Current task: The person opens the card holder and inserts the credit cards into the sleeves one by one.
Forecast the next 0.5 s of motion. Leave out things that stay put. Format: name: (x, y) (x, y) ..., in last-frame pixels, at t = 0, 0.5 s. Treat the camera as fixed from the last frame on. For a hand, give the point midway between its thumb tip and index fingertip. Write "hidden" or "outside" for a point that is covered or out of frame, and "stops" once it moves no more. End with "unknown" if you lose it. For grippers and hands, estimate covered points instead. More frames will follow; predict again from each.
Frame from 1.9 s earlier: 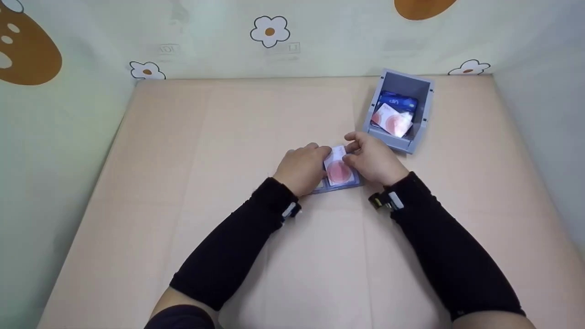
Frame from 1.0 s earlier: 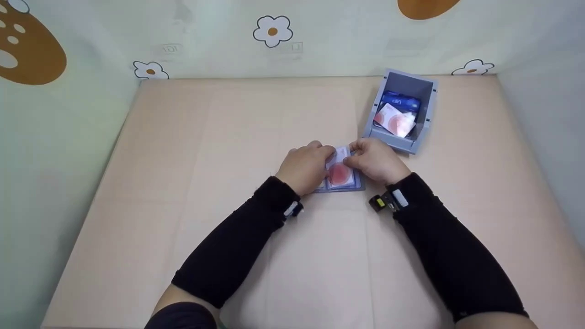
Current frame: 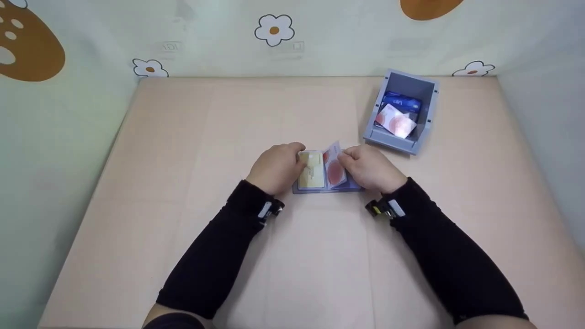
white credit card with red circle: (335, 165) (313, 171)
right hand: (338, 166) (315, 179)

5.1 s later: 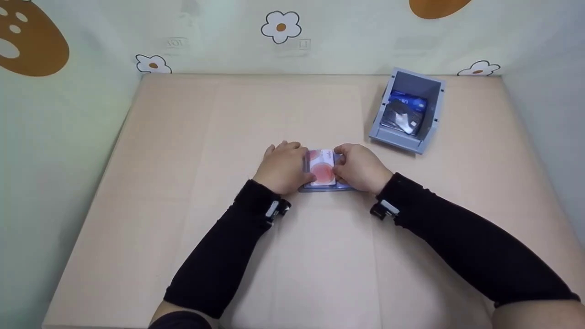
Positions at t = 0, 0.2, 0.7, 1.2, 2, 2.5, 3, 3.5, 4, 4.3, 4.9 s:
gray card holder: (333, 171) (333, 171) (333, 171) (333, 170) (335, 170) (334, 169) (340, 168) (349, 167) stops
white credit card with red circle: (322, 167) (320, 167) (319, 167) (319, 168) (319, 168) (319, 167) (327, 165) (345, 165) hidden hidden hidden
left hand: (308, 169) (309, 169) (309, 169) (309, 167) (309, 164) (310, 157) (315, 145) (331, 148) (342, 161) (343, 165) (345, 170)
right hand: (331, 163) (329, 164) (327, 164) (329, 165) (360, 167) (359, 169) (359, 169) (363, 167) (366, 165) (365, 163) (356, 169)

